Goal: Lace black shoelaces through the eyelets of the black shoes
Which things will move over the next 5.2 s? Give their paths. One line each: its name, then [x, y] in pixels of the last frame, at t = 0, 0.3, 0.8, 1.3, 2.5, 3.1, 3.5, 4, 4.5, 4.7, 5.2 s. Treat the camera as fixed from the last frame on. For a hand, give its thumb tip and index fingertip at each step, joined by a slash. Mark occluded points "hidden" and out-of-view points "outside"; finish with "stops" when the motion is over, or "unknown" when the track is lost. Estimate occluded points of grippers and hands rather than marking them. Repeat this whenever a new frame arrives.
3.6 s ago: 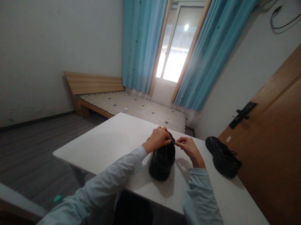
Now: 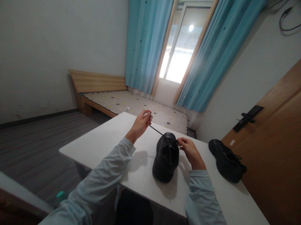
black shoelace: [161, 133] [161, 134] [167, 140] [168, 139] [168, 140] [175, 137] [182, 139] [182, 143] [178, 143] [178, 143] [175, 142]
left hand: [152, 113]/[151, 113] [159, 124]/[158, 121] [163, 137]/[163, 137] [164, 141]/[165, 140] [168, 140]/[166, 139] [169, 149]/[171, 134] [168, 148]/[170, 134] [168, 148]/[170, 135] [168, 148]/[171, 136] stops
right hand: [176, 139]/[176, 142] [175, 138]/[175, 138] [171, 138]/[170, 140] [171, 138]/[168, 140] [169, 141]/[167, 143] [183, 131]/[181, 135] [213, 132]/[208, 136] [199, 131]/[197, 137] [179, 139]/[182, 142] [178, 140]/[182, 142] [174, 139]/[178, 141]

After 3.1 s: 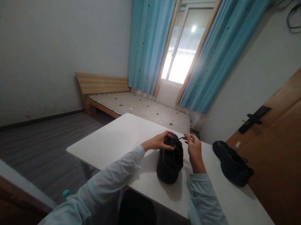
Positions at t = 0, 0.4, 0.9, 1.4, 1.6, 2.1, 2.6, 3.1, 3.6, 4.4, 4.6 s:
black shoelace: [179, 139] [186, 141] [186, 145] [182, 145] [182, 145] [179, 143] [178, 144] [180, 145] [180, 146] [178, 143] [177, 142]
left hand: [173, 151]/[175, 136] [172, 150]/[174, 135] [172, 149]/[174, 137] [172, 150]/[175, 138] [172, 150]/[175, 138] [174, 148]/[176, 139] [177, 149]/[177, 145] [178, 151]/[178, 147] [177, 147]/[175, 147] [176, 139]/[177, 140] [174, 137]/[175, 139]
right hand: [188, 133]/[185, 136] [218, 134]/[213, 139] [204, 133]/[202, 139] [184, 141]/[187, 144] [182, 142]/[186, 144] [178, 141]/[182, 143] [176, 141]/[180, 142] [176, 140]/[180, 142] [179, 139]/[180, 142] [183, 138]/[180, 140] [182, 140]/[179, 141]

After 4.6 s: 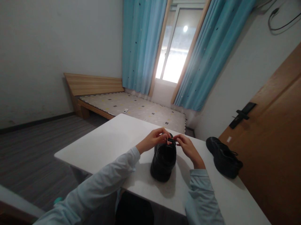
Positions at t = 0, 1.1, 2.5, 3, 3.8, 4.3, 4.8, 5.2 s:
left hand: [168, 136]/[169, 138] [171, 147]/[170, 149] [166, 138]/[164, 138] [164, 136]/[163, 137] [161, 136]/[160, 138] [166, 137]/[165, 137] [166, 138]/[165, 139] [164, 138]/[163, 139]

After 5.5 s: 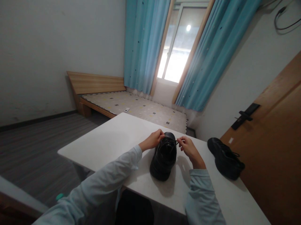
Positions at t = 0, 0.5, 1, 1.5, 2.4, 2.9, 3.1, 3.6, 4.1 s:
left hand: [164, 136]/[163, 138] [168, 135]/[166, 137] [170, 139]/[168, 140] [166, 136]/[165, 138] [162, 137]/[161, 140] [162, 137]/[161, 139] [164, 136]/[162, 137] [171, 140]/[167, 139] [170, 141]/[167, 141]

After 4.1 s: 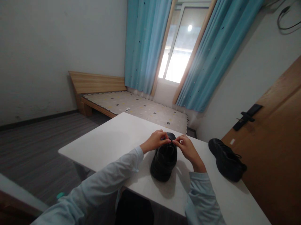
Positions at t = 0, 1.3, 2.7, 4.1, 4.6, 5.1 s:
left hand: [171, 141]/[167, 141] [165, 141]/[168, 142] [171, 141]/[168, 141] [162, 141]/[160, 140] [165, 138]/[162, 140] [166, 140]/[163, 141]
right hand: [172, 139]/[175, 144] [179, 146]/[177, 145] [173, 140]/[177, 146] [177, 147]/[182, 151] [178, 141]/[180, 141] [171, 151]/[166, 142]

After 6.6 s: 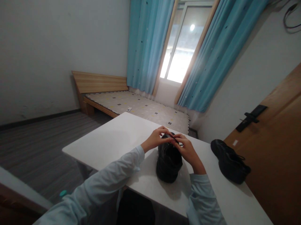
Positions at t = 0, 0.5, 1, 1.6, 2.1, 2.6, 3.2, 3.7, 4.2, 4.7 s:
black shoelace: [173, 138] [172, 139] [173, 139] [172, 139] [171, 137] [168, 135] [174, 143] [180, 141] [179, 140] [180, 130]
left hand: [173, 140]/[173, 137] [173, 139]/[171, 138] [173, 139]/[172, 138] [173, 137]/[172, 137] [171, 133]/[170, 134] [169, 128]/[167, 130] [170, 146]/[175, 141] [173, 147]/[179, 142] [173, 145]/[178, 142] [177, 133]/[178, 129]
right hand: [171, 141]/[169, 141] [170, 141]/[167, 142] [169, 142]/[166, 143] [165, 147]/[168, 134] [164, 147]/[168, 137] [166, 146]/[169, 136] [166, 148]/[167, 139] [169, 146]/[167, 140] [168, 144]/[167, 142] [164, 146]/[166, 140]

